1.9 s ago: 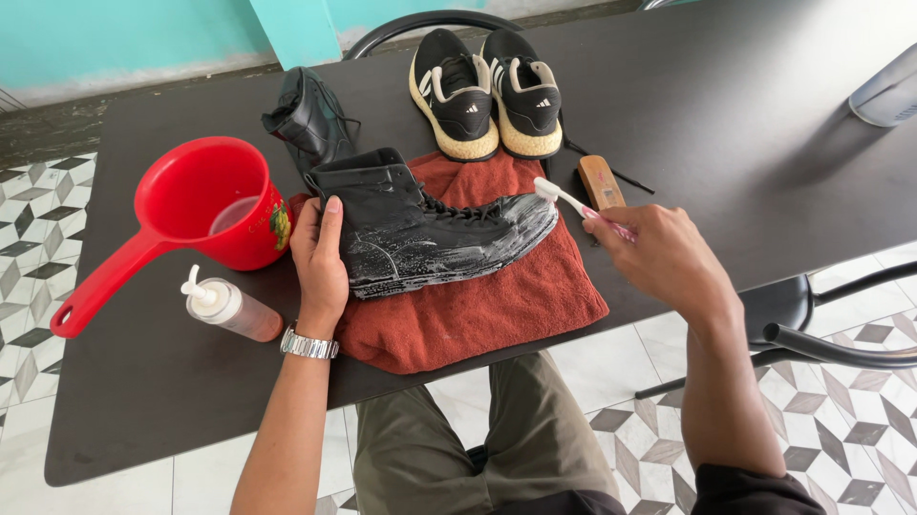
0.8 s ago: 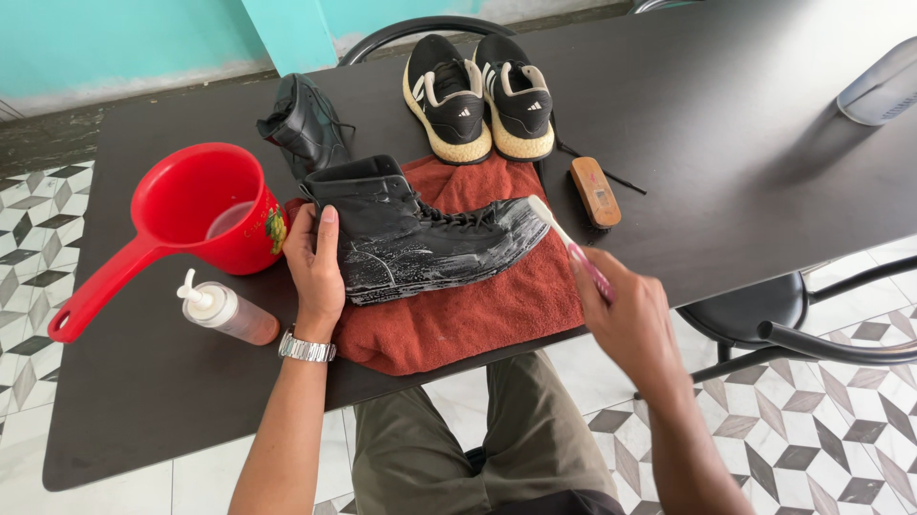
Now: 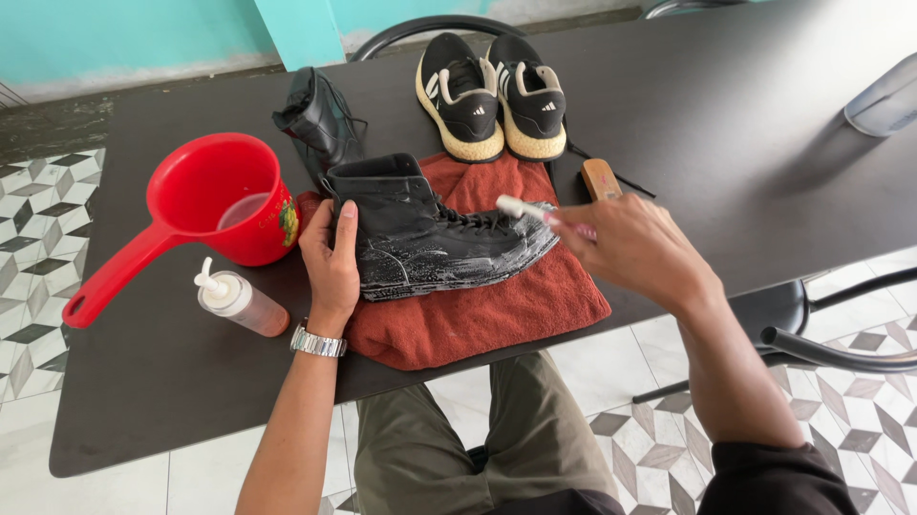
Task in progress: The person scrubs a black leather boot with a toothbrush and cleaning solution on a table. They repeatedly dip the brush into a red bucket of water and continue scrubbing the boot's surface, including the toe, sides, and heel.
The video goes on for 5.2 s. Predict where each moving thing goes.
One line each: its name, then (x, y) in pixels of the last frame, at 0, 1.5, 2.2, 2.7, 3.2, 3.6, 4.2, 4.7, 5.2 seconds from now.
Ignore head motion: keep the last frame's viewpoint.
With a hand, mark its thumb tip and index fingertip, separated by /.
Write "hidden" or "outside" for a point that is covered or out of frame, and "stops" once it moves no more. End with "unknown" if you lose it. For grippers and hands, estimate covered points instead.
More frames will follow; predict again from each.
pink and white toothbrush: (547, 219) (545, 272) (520, 280) (494, 275) (499, 278) (498, 285) (484, 272) (464, 271) (495, 279)
right hand: (557, 224)/(547, 229) (545, 293)/(541, 272) (520, 304)/(513, 284) (494, 304)/(492, 282) (496, 304)/(496, 288) (500, 303)/(499, 285) (488, 295)/(484, 276) (469, 299)/(466, 280) (491, 310)/(491, 292)

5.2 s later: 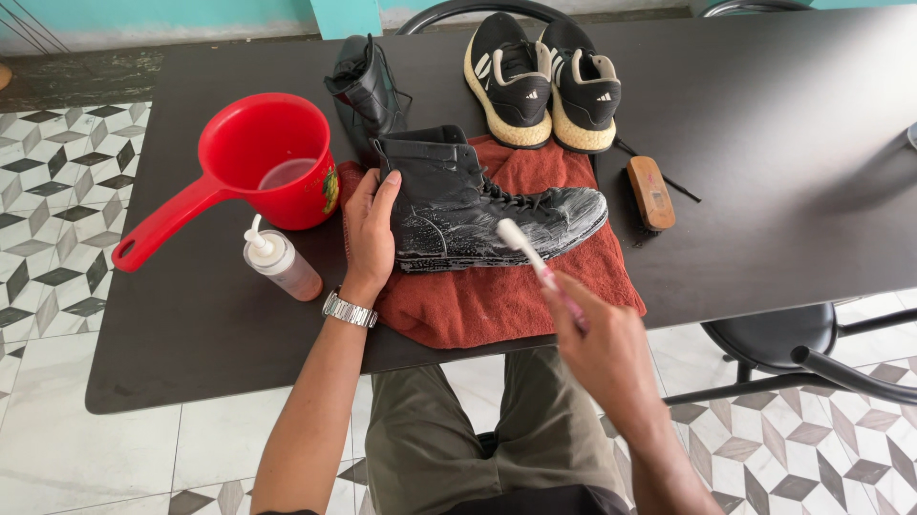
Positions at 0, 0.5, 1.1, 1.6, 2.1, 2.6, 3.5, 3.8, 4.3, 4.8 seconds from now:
pink and white toothbrush: (542, 269) (600, 257) (619, 253) (600, 265) (490, 286) (493, 269) (423, 269) (430, 292) (453, 281) (457, 257)
right hand: (535, 299)/(535, 281) (597, 278)/(604, 262) (617, 268)/(604, 273) (602, 280)/(590, 286) (487, 302)/(486, 302) (494, 287)/(492, 292) (430, 280)/(442, 288) (440, 304)/(447, 308) (459, 300)/(458, 298) (461, 278)/(467, 283)

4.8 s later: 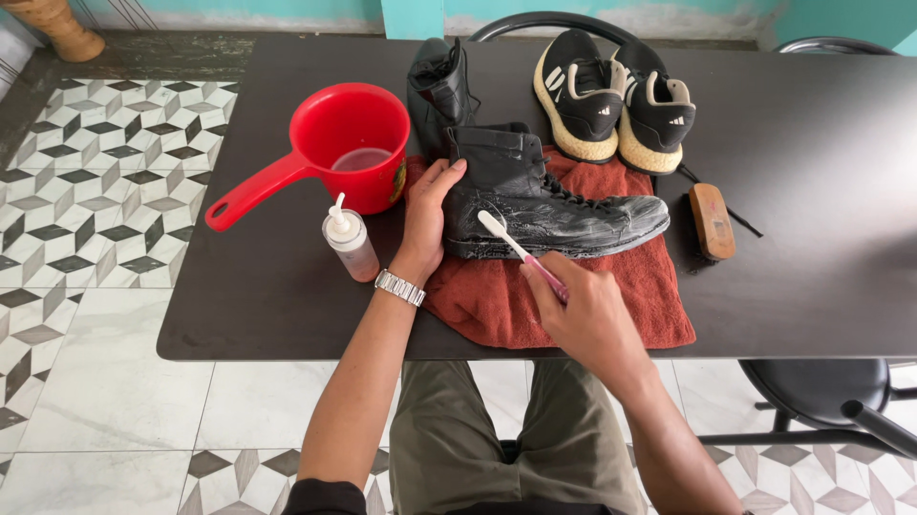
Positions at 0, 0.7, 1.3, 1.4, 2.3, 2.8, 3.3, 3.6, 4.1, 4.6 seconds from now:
pink and white toothbrush: (523, 255) (519, 260) (537, 269) (565, 250) (638, 279) (609, 287) (692, 252) (693, 244) (620, 279) (532, 270)
right hand: (526, 275)/(529, 281) (522, 277)/(525, 295) (546, 284)/(547, 298) (564, 265)/(561, 285) (634, 298)/(635, 319) (599, 301)/(600, 322) (687, 263)/(678, 294) (693, 263)/(690, 244) (623, 300)/(614, 280) (530, 287)/(530, 268)

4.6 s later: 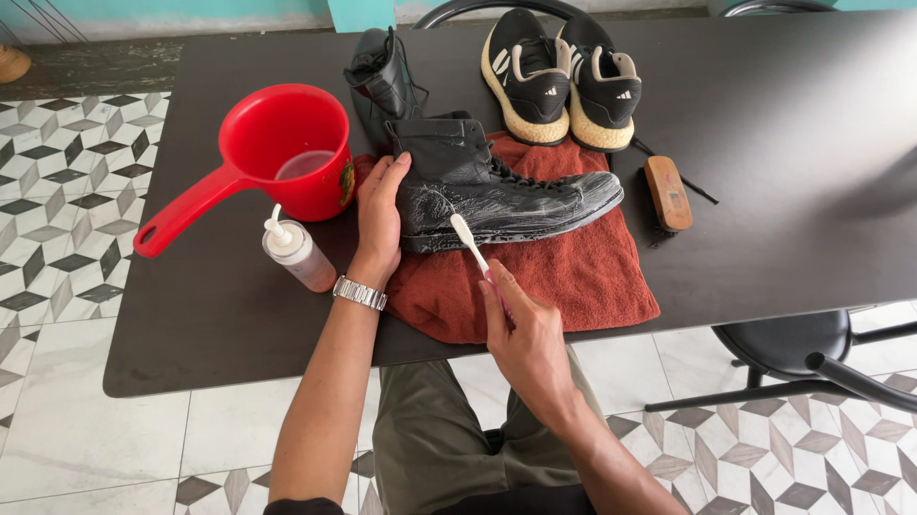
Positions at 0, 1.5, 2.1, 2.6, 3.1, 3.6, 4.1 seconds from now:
black leather boot: (484, 192) (486, 189) (483, 195) (487, 193) (484, 197) (488, 210) (489, 210)
pink and white toothbrush: (484, 266) (450, 278) (608, 254) (618, 245) (606, 253) (589, 259) (577, 258)
right hand: (484, 284)/(482, 264) (455, 292)/(449, 275) (608, 274)/(604, 258) (614, 261)/(613, 254) (604, 271)/(597, 261) (588, 274)/(584, 275) (573, 273)/(567, 268)

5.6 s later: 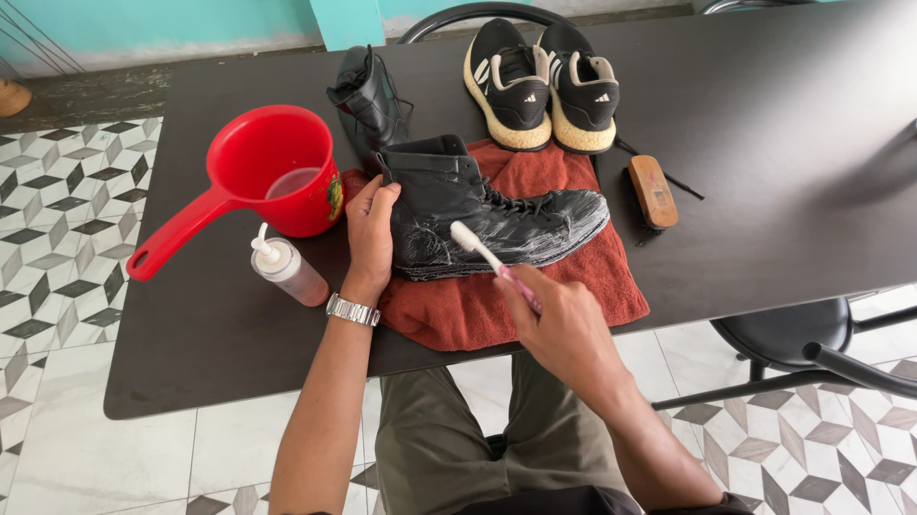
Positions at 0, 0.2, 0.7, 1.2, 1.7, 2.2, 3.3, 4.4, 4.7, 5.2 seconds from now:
black leather boot: (473, 216) (475, 215) (474, 215) (475, 214) (473, 215) (474, 215) (462, 219) (483, 245) (491, 194) (484, 194)
pink and white toothbrush: (499, 266) (494, 263) (506, 265) (556, 266) (557, 261) (555, 261) (614, 251) (583, 269) (603, 253) (573, 272)
left hand: (397, 182)/(404, 197) (396, 183)/(401, 198) (395, 182)/(401, 197) (396, 185)/(403, 197) (398, 181)/(406, 194) (397, 181)/(406, 193) (398, 205)/(406, 216) (532, 267)/(508, 278) (519, 184)/(494, 208) (542, 178)/(495, 165)
right hand: (500, 282)/(501, 281) (497, 283)/(498, 282) (507, 286)/(508, 289) (557, 286)/(555, 286) (557, 276)/(553, 278) (561, 274)/(555, 278) (615, 272)/(597, 276) (586, 288)/(564, 286) (604, 273)/(580, 268) (576, 289)/(568, 274)

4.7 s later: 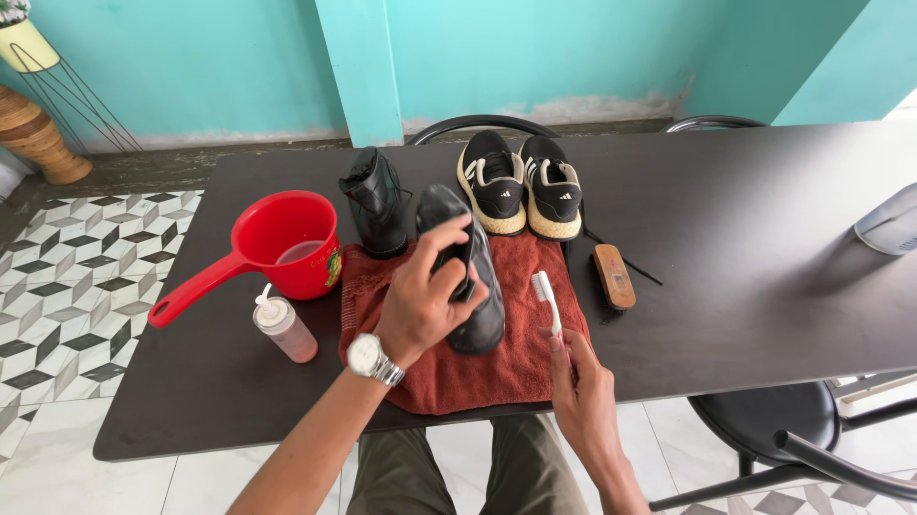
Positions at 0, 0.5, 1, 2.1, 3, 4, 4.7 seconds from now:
black leather boot: (464, 272) (461, 272) (458, 272) (448, 266) (450, 287) stops
pink and white toothbrush: (556, 326) (532, 343) (508, 319) (531, 312) (323, 227) (316, 229) (378, 250)
left hand: (474, 264)/(454, 281) (499, 260)/(463, 248) (491, 243)/(452, 260) (466, 270)/(455, 224) (250, 250)/(230, 283) (250, 246)/(232, 276) (287, 216)/(264, 229)
right hand: (556, 343)/(538, 340) (533, 357)/(529, 344) (518, 327)/(507, 318) (535, 327)/(537, 335) (332, 231)/(351, 232) (326, 228)/(347, 247) (386, 256)/(396, 263)

